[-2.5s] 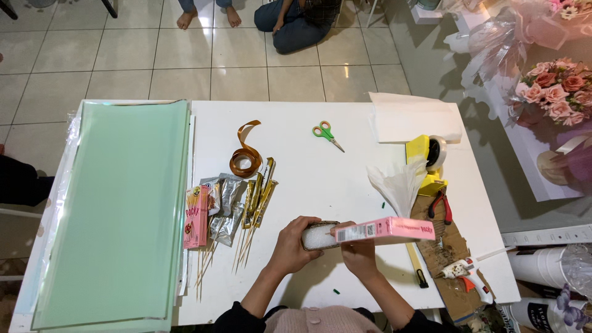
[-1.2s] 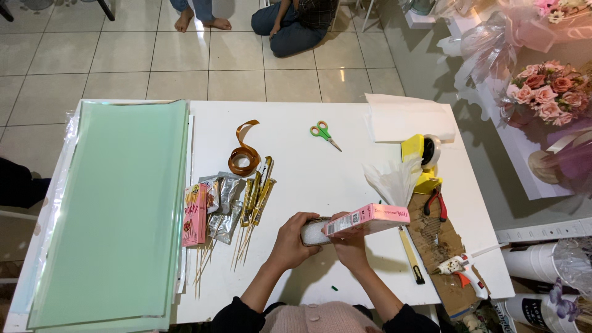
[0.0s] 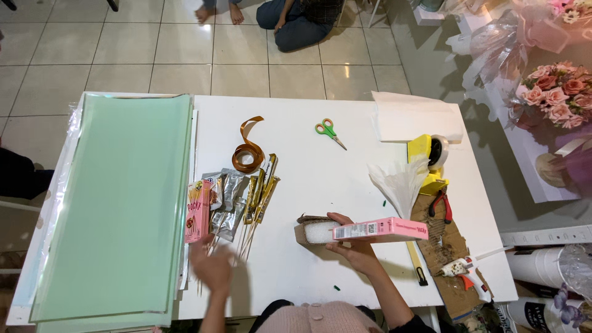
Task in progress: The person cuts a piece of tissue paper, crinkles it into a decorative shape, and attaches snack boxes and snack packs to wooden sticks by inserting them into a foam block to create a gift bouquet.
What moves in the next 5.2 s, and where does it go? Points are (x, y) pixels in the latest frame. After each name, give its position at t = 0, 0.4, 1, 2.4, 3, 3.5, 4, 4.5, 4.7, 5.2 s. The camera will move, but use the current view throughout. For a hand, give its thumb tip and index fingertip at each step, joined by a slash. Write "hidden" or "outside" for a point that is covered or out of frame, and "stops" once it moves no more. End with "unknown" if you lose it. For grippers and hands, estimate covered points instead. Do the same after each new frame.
pink Pocky box on a stick: (197, 212) (198, 211) (190, 205) (253, 180) (274, 150) (291, 177) (305, 207) (299, 213) (296, 213) (293, 216)
left hand: (230, 244)/(219, 234) (200, 253)/(201, 255) (203, 255)/(202, 250) (260, 233)/(259, 226) (308, 207)/(307, 202) (310, 214)/(311, 216) (303, 228)/(302, 238) (304, 232)/(303, 238) (307, 233)/(307, 235) (308, 233)/(307, 233)
right hand: (326, 247)/(329, 215) (326, 247)/(328, 214) (327, 247)/(331, 214) outside (324, 258)/(337, 214) (324, 248)/(330, 218) (323, 248)/(330, 218) (323, 247)/(329, 218) (323, 247)/(330, 218) (332, 234)/(339, 220)

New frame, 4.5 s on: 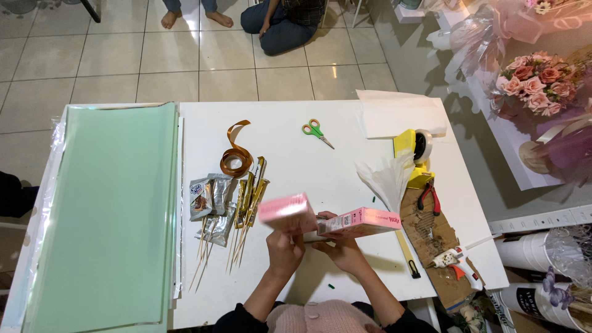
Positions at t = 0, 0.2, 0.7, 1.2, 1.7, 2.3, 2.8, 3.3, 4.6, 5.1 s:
pink Pocky box on a stick: (361, 222) (361, 222) (361, 226) (359, 191) (358, 192) (355, 202) (357, 216) (358, 221) stops
pink Pocky box on a stick: (288, 213) (285, 213) (282, 216) (287, 189) (287, 195) (286, 199) (280, 211) stops
silver Gery snack pack on a stick: (201, 198) (201, 198) (201, 198) (201, 198) (201, 198) (201, 198) (201, 198) (201, 198) (205, 215) (196, 212)
left hand: (294, 232)/(294, 238) (298, 232)/(298, 234) (299, 232)/(297, 232) (301, 220)/(302, 217) (304, 219)/(303, 215) (303, 222)/(304, 219) (301, 230)/(301, 230) (267, 241)/(261, 227) (201, 249)/(197, 252) (201, 242)/(197, 242)
right hand: (314, 245)/(319, 216) (314, 245)/(320, 215) (322, 232)/(329, 218) (325, 221)/(326, 214) (324, 220)/(324, 212) (322, 223)/(322, 217) (325, 229)/(325, 225) (325, 231)/(333, 212) (339, 251)/(345, 232) (340, 251)/(345, 233)

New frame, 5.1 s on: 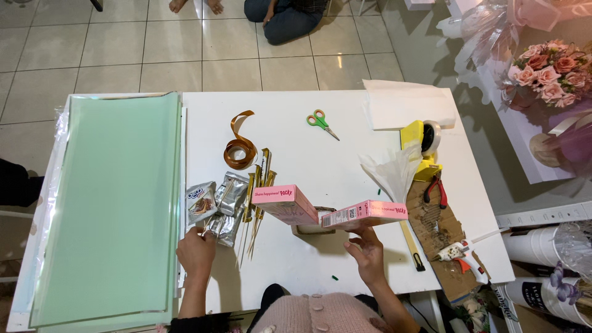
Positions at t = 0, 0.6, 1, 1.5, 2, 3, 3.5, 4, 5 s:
pink Pocky box on a stick: (365, 215) (365, 215) (365, 215) (365, 215) (365, 215) (365, 215) (365, 188) (359, 182) (396, 150)
pink Pocky box on a stick: (285, 204) (285, 204) (285, 204) (285, 204) (285, 204) (285, 204) (292, 176) (290, 171) (295, 158)
foam block wrapped in cardboard: (314, 226) (314, 226) (314, 226) (314, 226) (314, 226) (314, 226) (317, 218) (318, 215) (315, 240)
silver Gery snack pack on a stick: (232, 194) (232, 205) (228, 189) (188, 212) (312, 285) (376, 236) (331, 191) (325, 188) (325, 188)
left hand: (206, 233)/(202, 232) (210, 240)/(199, 245) (212, 233)/(214, 234) (230, 260)/(231, 254) (300, 283)/(301, 287) (316, 247)/(296, 212) (321, 234)/(314, 206) (318, 230)/(315, 206) (322, 243)/(318, 214)
right hand: (345, 243)/(351, 225) (345, 244)/(350, 228) (348, 245)/(351, 233) (311, 279)/(315, 282) (312, 289)/(311, 274) (365, 238)/(357, 240) (347, 223)/(349, 207) (333, 208)/(332, 201) (352, 186)/(347, 190)

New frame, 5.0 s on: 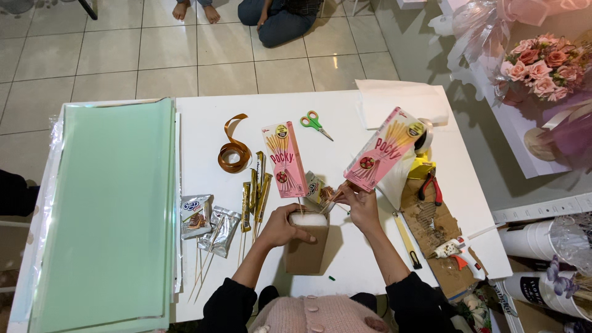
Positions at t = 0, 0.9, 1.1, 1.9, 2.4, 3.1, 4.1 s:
pink Pocky box on a stick: (385, 148) (357, 152) (354, 153) (341, 159) (360, 182) (347, 188) (350, 190)
pink Pocky box on a stick: (284, 159) (278, 159) (277, 159) (276, 163) (286, 176) (277, 191) (278, 195)
foam block wrapped in cardboard: (306, 240) (305, 240) (306, 240) (306, 245) (307, 258) (308, 269) (308, 268)
left hand: (315, 243)/(311, 214) (315, 239)/(308, 212) (314, 239)/(307, 212) (315, 243)/(307, 216) (316, 260)/(311, 228) (298, 233)/(298, 229) (296, 234)/(301, 235)
right hand: (343, 185)/(339, 190) (324, 191)/(322, 193) (323, 193)/(322, 193) (316, 207)/(317, 206) (311, 252)/(310, 223) (310, 265)/(305, 238) (322, 235)/(316, 229)

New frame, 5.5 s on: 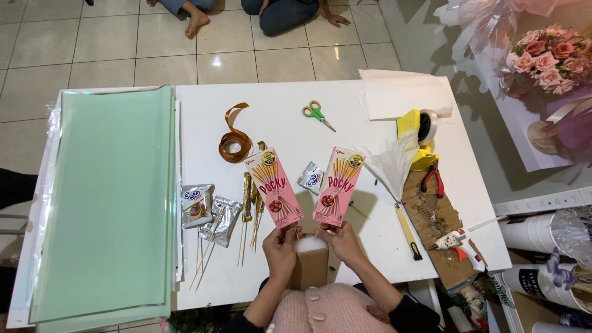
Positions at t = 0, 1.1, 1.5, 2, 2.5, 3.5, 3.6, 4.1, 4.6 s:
pink Pocky box on a stick: (339, 186) (341, 188) (343, 186) (336, 171) stops
silver Gery snack pack on a stick: (311, 178) (311, 178) (311, 178) (311, 178) (307, 177) (431, 153) (424, 153) (321, 162) (312, 159)
right hand: (314, 230)/(318, 229) (314, 227)/(319, 227) (313, 223)/(316, 225) (348, 208)/(349, 200) (347, 217)/(340, 213) (376, 184)/(379, 181) (368, 186)/(370, 183) (313, 208)/(310, 206) (313, 207)/(308, 204)

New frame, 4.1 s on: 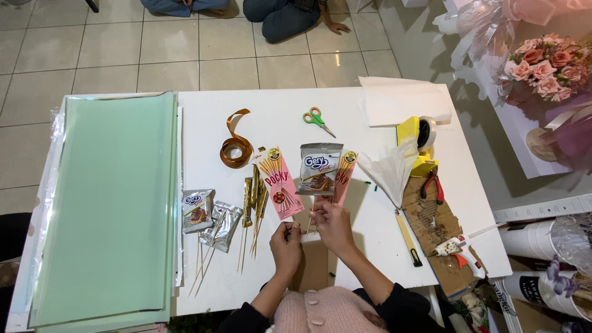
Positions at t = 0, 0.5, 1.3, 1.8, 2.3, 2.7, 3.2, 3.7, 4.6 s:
silver Gery snack pack on a stick: (319, 169) (311, 166) (313, 168) (311, 175) (307, 178) (304, 175) (306, 168) (305, 172) (307, 175)
right hand: (312, 213)/(309, 212) (313, 212)/(308, 210) (313, 216)/(316, 207) (311, 225)/(317, 224) (309, 235)/(317, 232) (314, 226)/(318, 228) (310, 219)/(320, 227) (311, 223)/(322, 231) (311, 219)/(315, 225)

